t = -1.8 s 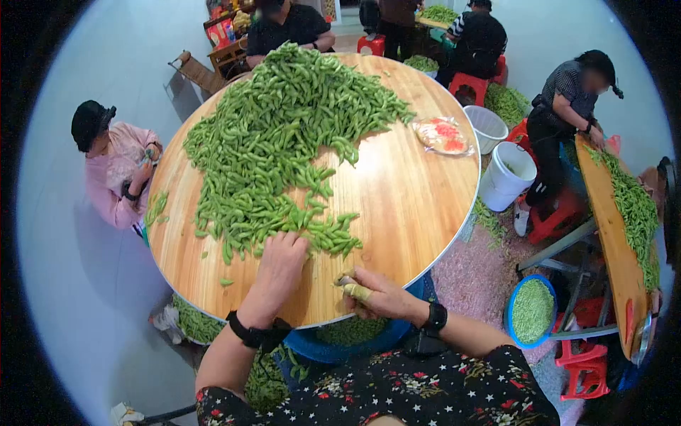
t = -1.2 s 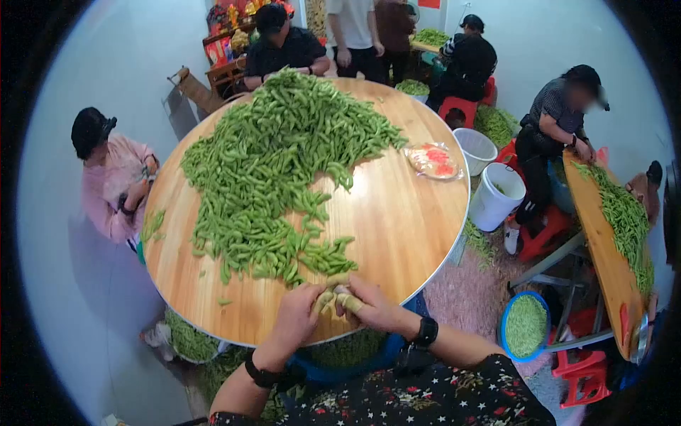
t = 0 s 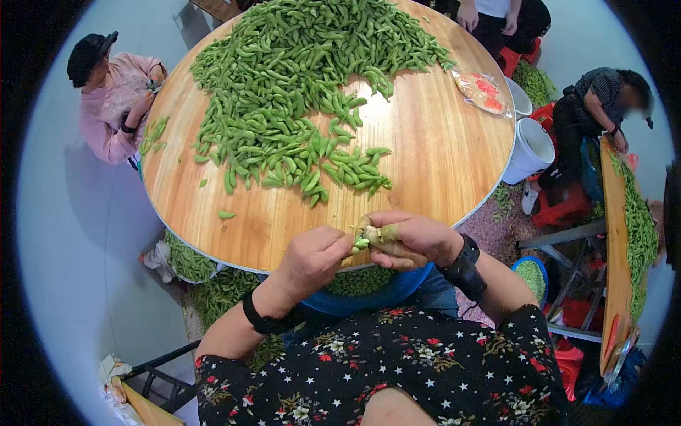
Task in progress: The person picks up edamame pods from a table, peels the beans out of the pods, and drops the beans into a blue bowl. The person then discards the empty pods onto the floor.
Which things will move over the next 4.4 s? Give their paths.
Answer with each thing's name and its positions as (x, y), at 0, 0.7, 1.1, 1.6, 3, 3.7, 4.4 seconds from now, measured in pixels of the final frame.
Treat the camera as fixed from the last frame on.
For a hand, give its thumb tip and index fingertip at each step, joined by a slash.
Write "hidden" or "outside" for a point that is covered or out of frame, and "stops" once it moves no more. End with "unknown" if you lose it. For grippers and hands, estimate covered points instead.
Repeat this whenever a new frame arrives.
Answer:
small peeling knife: (370, 233) (382, 223) (376, 228) hidden (380, 210) (384, 237) (379, 217)
green edamame pod: hidden hidden hidden hidden (367, 197) (358, 217) (362, 226)
left hand: (342, 249)/(349, 242) (353, 239)/(354, 235) (356, 246)/(350, 243) (279, 191)/(287, 175) (351, 214)/(363, 184) (351, 229)/(353, 211) (345, 241)/(352, 220)
right hand: (369, 234)/(361, 242) (367, 230)/(381, 224) (364, 238)/(368, 232) (375, 290)/(370, 282) (377, 214)/(365, 206) (368, 218)/(356, 216) (365, 230)/(372, 215)

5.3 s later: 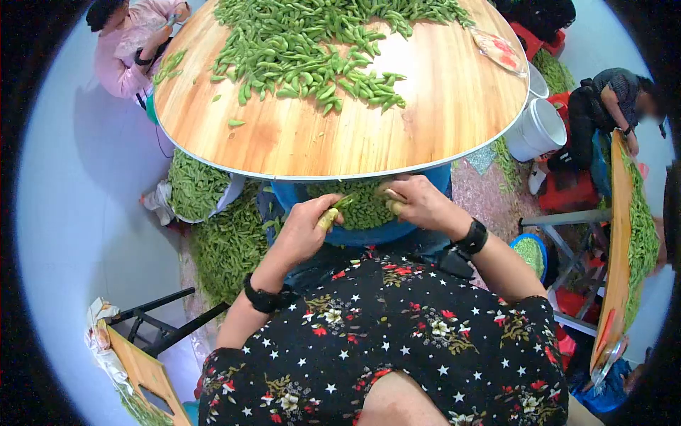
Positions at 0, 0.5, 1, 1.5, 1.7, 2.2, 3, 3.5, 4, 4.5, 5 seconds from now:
small peeling knife: (395, 196) (390, 211) (391, 197) (394, 206) (399, 236) (413, 251) (428, 240) (446, 209) (422, 133) (395, 123) hidden
green edamame pod: (343, 202) (361, 211) (369, 216) (384, 225) (394, 249) (404, 259) (416, 252) (429, 220) (404, 140) (379, 118) hidden
left hand: (333, 212)/(341, 202) (353, 216)/(352, 213) (366, 221)/(361, 219) (342, 217)/(337, 210) (341, 182)/(337, 167) (305, 178)/(305, 167) (343, 189)/(340, 175) (347, 203)/(337, 201) (271, 233)/(258, 219) (371, 125)/(377, 118) (252, 169)/(239, 132)
right hand: (389, 204)/(381, 199) (370, 201)/(368, 209) (371, 203)/(376, 211) (383, 226)/(382, 223) (396, 257)/(389, 254) (403, 277)/(397, 268) (417, 264)/(409, 256) (427, 232)/(424, 223) (395, 147)/(395, 141) (382, 128)/(380, 104) (382, 198)/(371, 193)

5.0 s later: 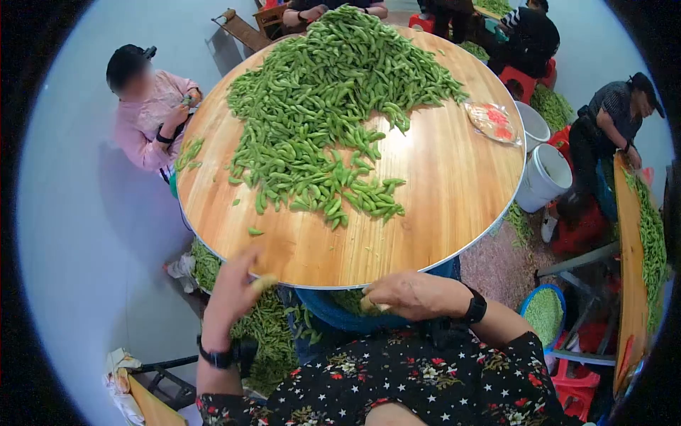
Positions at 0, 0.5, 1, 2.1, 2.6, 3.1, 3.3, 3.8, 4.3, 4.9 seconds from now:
green edamame pod: hidden hidden hidden hidden hidden hidden hidden hidden (339, 218) (359, 227)
pile of edamame pods: (325, 109) (326, 101) (333, 95) (342, 95) (336, 102) (342, 101) (338, 103) (344, 87) (335, 113) (335, 113)
left hand: (274, 283)/(260, 249) (255, 198)/(231, 163) (354, 211)/(344, 158) (349, 246)/(326, 196) (359, 247)/(351, 200) (358, 239)/(359, 201) (362, 261)/(365, 232) (346, 234)/(353, 205) (328, 232)/(337, 208) (347, 239)/(356, 221)
right hand: (382, 308)/(373, 305) (390, 218)/(399, 195) (378, 172)/(375, 156) (361, 115)/(358, 106) (383, 152)/(381, 135) (383, 189)/(386, 187) (403, 119)/(410, 126) (363, 187)/(366, 186) (370, 208)/(367, 199) (371, 240)/(366, 245)

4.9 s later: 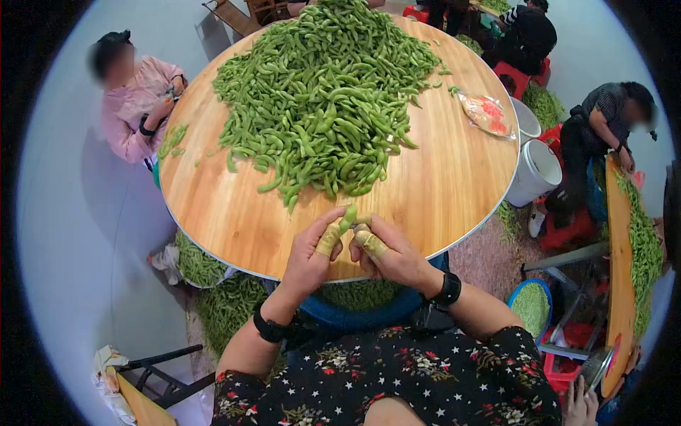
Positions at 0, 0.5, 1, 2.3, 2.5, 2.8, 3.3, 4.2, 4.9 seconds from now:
small peeling knife: (361, 229) (369, 242) (384, 259) (378, 236) (384, 223) (384, 226) (381, 232) (382, 225) hidden
green edamame pod: (348, 218) (361, 233) (359, 236) (360, 234) (366, 225) (367, 233) (360, 236) (366, 231) (332, 223)
left hand: (336, 231)/(345, 211) (354, 252)/(356, 219) (360, 248)/(357, 219) (350, 229)/(359, 234) (353, 233)/(362, 229) (355, 249)/(358, 237) (343, 253)/(352, 239) (354, 244)/(349, 244) (325, 241)/(321, 240)
right hand: (360, 233)/(355, 238) (364, 244)/(359, 246) (372, 236)/(361, 237) (360, 240)/(373, 236) (364, 228)/(363, 220) (372, 239)/(371, 235) (360, 233)/(360, 234) (364, 243)/(361, 236) (366, 282)/(370, 277)

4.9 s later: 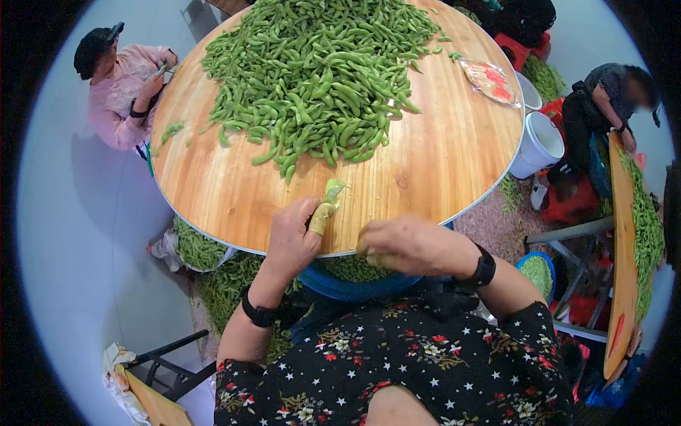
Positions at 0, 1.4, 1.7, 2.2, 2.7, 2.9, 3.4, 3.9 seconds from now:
small peeling knife: hidden (385, 201) hidden hidden hidden hidden hidden (357, 213)
green edamame pod: (333, 192) (337, 242) hidden hidden hidden hidden hidden hidden
green edamame pod: hidden hidden hidden hidden hidden hidden (358, 217) (342, 199)
left hand: (327, 211)/(321, 210) (335, 244)/(340, 232) (234, 298)/(220, 273) (291, 118)/(291, 108) (344, 61)/(345, 53) (348, 66)/(350, 56) (351, 233)/(350, 210) (330, 213)/(337, 190)
right hand: (373, 254)/(376, 248) (363, 219)/(358, 217) (424, 402)/(402, 393) outside outside (439, 349)/(436, 326) (405, 272)/(390, 268) (356, 219)/(348, 222)

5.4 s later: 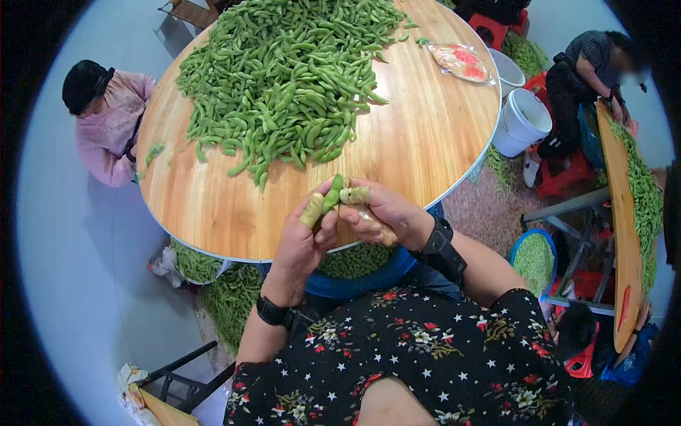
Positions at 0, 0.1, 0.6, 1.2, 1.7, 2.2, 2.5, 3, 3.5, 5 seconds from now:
small peeling knife: (368, 219) (365, 213) (347, 219) (346, 183) (342, 187) (351, 190) (349, 189) (347, 187) (350, 175) hidden
green edamame pod: (332, 195) (334, 187) (325, 187) (326, 186) (326, 193) (319, 191) (321, 188) (331, 202) (312, 195) (316, 211)
left hand: (318, 197)/(336, 183) (326, 201)/(328, 176) (334, 208)/(322, 187) (323, 197)/(324, 182) (321, 206)/(320, 191) (320, 199)/(319, 187) (315, 205)/(318, 191) (323, 213)/(327, 198) (314, 203)/(314, 190) (318, 222)/(317, 211)
right hand: (345, 190)/(332, 194) (341, 191)/(331, 196) (329, 193)/(327, 202) (332, 189)/(341, 183) (333, 191)/(336, 185) (338, 192)/(340, 184) (333, 195)/(327, 178) (331, 195)/(328, 193) (325, 186)/(326, 177) outside

